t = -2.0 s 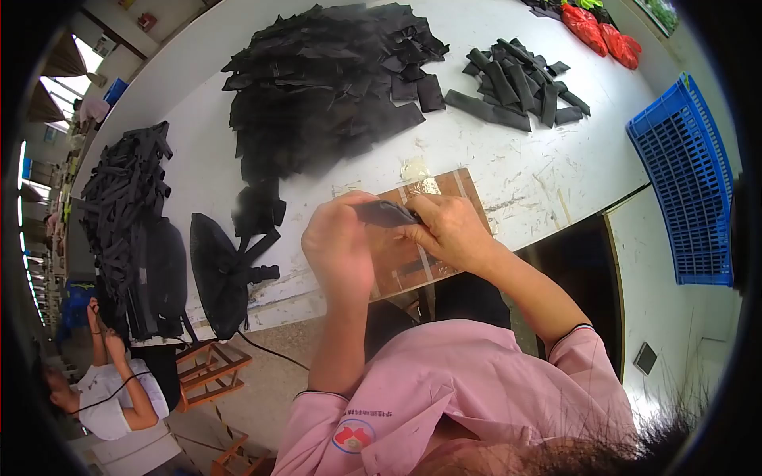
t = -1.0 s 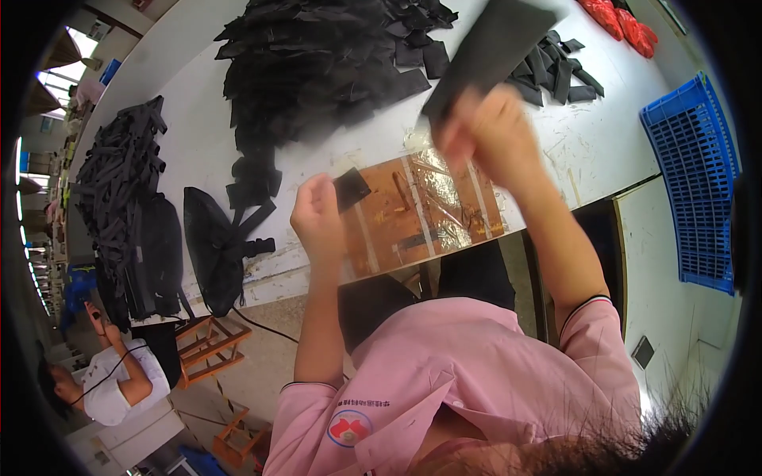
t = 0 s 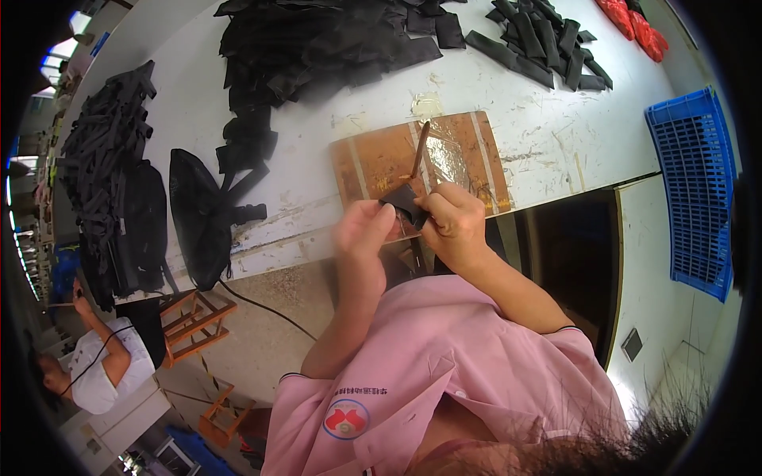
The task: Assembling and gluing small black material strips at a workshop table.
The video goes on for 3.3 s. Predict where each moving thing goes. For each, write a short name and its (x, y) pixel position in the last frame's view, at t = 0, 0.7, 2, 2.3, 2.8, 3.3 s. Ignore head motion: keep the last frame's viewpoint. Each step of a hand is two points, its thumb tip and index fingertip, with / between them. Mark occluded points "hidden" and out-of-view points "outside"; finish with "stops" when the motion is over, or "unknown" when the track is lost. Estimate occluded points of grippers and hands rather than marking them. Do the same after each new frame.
black fabric sleeve: (405, 203) (394, 180) (416, 186) (416, 172) (401, 162) (404, 124)
left hand: (382, 207)/(389, 211) (384, 205)/(380, 205) (413, 200)/(408, 188) (401, 174)/(393, 161) (331, 144)/(380, 69) (379, 110)/(390, 90)
right hand: (425, 216)/(425, 207) (410, 206)/(410, 195) (426, 197)/(431, 195) (429, 174)/(435, 169) (421, 99)/(433, 129) (421, 108)/(425, 132)

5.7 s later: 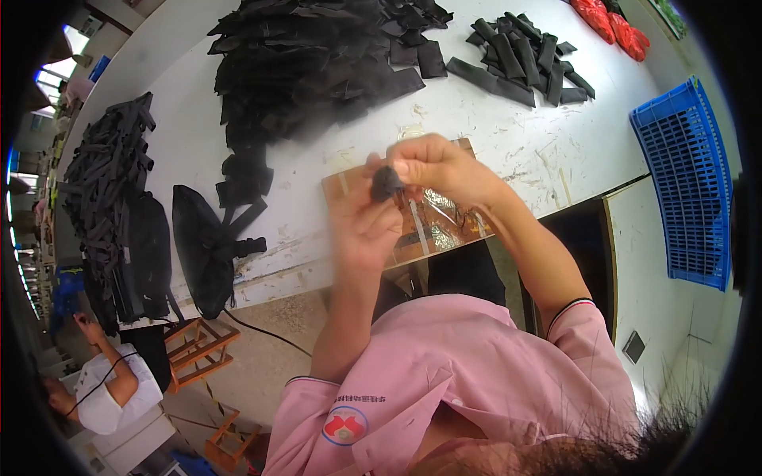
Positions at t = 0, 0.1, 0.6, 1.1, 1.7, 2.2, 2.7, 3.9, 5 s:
black fabric sleeve: (386, 183) (399, 189) (388, 179) (374, 179) (390, 183) (387, 191) (391, 184) (388, 184) (409, 187)
left hand: (368, 182)/(380, 153) (381, 186)/(387, 161) (378, 188)/(371, 183) (367, 188)/(365, 184) (379, 188)/(375, 187) (376, 193)/(371, 190) (377, 191)/(379, 188) (390, 188)/(388, 175) (409, 186)/(406, 161)
right hand: (391, 167)/(404, 188) (403, 164)/(410, 188) (408, 195)/(416, 175) (402, 197)/(409, 182) (407, 197)/(415, 187) (401, 202)/(418, 196) (405, 200)/(421, 199) (406, 199)/(430, 198) (413, 195)/(424, 194)

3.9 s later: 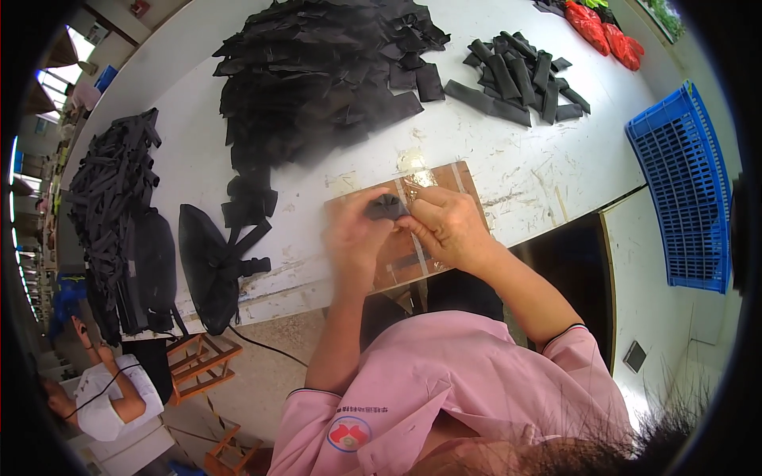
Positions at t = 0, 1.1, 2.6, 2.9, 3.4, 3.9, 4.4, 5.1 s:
black fabric sleeve: (386, 208) (407, 211) (381, 214) (389, 212) (392, 215) (419, 210) (454, 112) (454, 112)
black fabric sleeve: hidden hidden hidden hidden hidden hidden (232, 215) (322, 208)
black fabric sleeve: hidden hidden hidden hidden hidden hidden (243, 179) (348, 193)
left hand: (387, 215)/(385, 201) (404, 213)/(402, 189) (344, 214)/(352, 203) (368, 212)/(371, 197) (377, 210)/(382, 197) (391, 210)/(395, 202) (267, 185)/(253, 182) (371, 231)/(368, 205)
right hand: (402, 223)/(426, 223) (409, 219)/(420, 219) (401, 229)/(422, 226) (398, 232)/(413, 227) (398, 231)/(414, 228) (406, 230)/(419, 227) (443, 189)/(437, 193) (438, 210)/(441, 213)

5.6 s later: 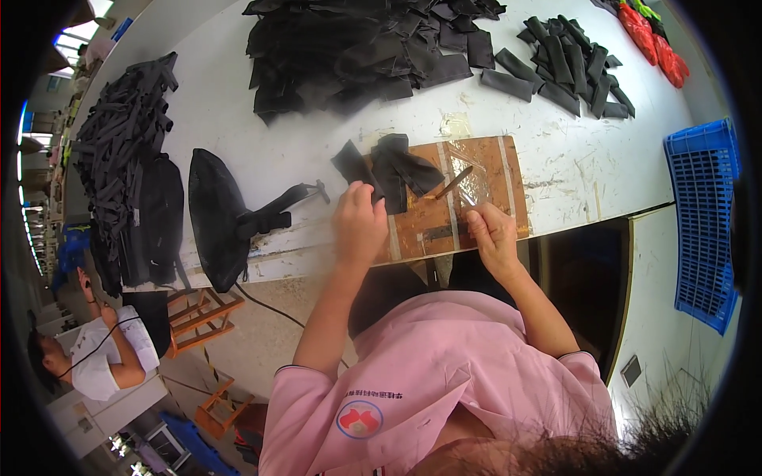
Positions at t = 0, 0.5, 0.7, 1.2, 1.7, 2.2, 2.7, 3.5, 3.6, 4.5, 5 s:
black fabric sleeve: (355, 169) (407, 216) (413, 215) (418, 211) (444, 272) (458, 206) (431, 165) (447, 168) (447, 165) (434, 178) (439, 176)
left hand: (378, 202)/(370, 190) (411, 222)/(407, 217) (401, 214)/(396, 207) (406, 223)/(403, 209) (440, 278)/(447, 244) (429, 162)/(448, 143) (406, 155)/(409, 150) (445, 175)/(450, 158) (451, 171)/(454, 157) (430, 185)/(421, 184) (440, 187)/(436, 165)
right hand: (470, 214)/(469, 217) (414, 230)/(417, 208) (421, 220)/(421, 208) (428, 220)/(429, 228) (454, 235)/(447, 241) (476, 151)/(476, 171) (445, 150)/(449, 175) (449, 187)/(459, 174) (450, 185)/(468, 174) (447, 193)/(468, 193) (444, 195)/(461, 191)

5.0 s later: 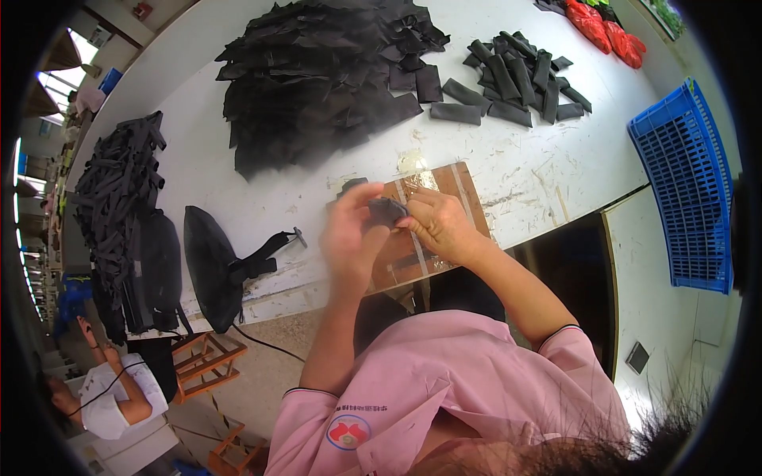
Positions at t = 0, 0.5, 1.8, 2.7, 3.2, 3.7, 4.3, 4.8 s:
black fabric sleeve: hidden hidden (387, 209) (388, 247) (390, 235) (404, 253) (375, 282) (398, 214)
left hand: (386, 221)/(379, 204) (399, 208)/(400, 202) (389, 218)/(388, 208) (383, 252)/(372, 245) (381, 253)/(378, 245) (401, 260)/(396, 238) (336, 242)/(365, 190) (378, 207)/(387, 193)
right hand: (398, 228)/(415, 221) (401, 223)/(411, 215) (448, 155)/(434, 175) (401, 251)/(400, 242) (407, 249)/(408, 261) (416, 245)/(417, 246) (384, 202)/(393, 213) (397, 201)/(405, 217)

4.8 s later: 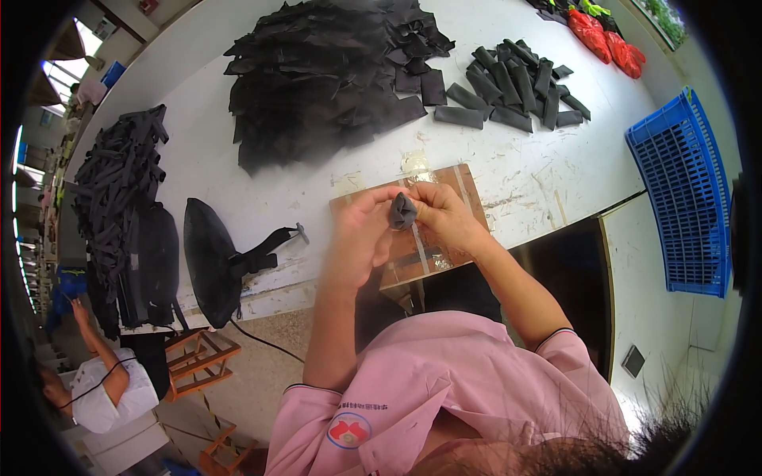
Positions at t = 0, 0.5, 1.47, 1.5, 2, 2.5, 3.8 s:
black fabric sleeve: (402, 212) (407, 209) (403, 199) (408, 200) (384, 205) (389, 213) (431, 244)
black fabric sleeve: (371, 292) (371, 292) (371, 292) (371, 292) (371, 292) (371, 292) (409, 293)
left hand: (384, 204)/(393, 191) (386, 207)/(392, 192) (402, 205)/(393, 179) (408, 206)/(401, 179) (365, 205)/(365, 196) (366, 215)/(364, 205) (396, 286)/(393, 269)
right hand: (403, 199)/(409, 215) (417, 197)/(413, 195) (403, 222)/(416, 210) (402, 221)/(414, 209) (403, 220)/(417, 213) (399, 227)/(419, 225) (419, 247)/(417, 243)

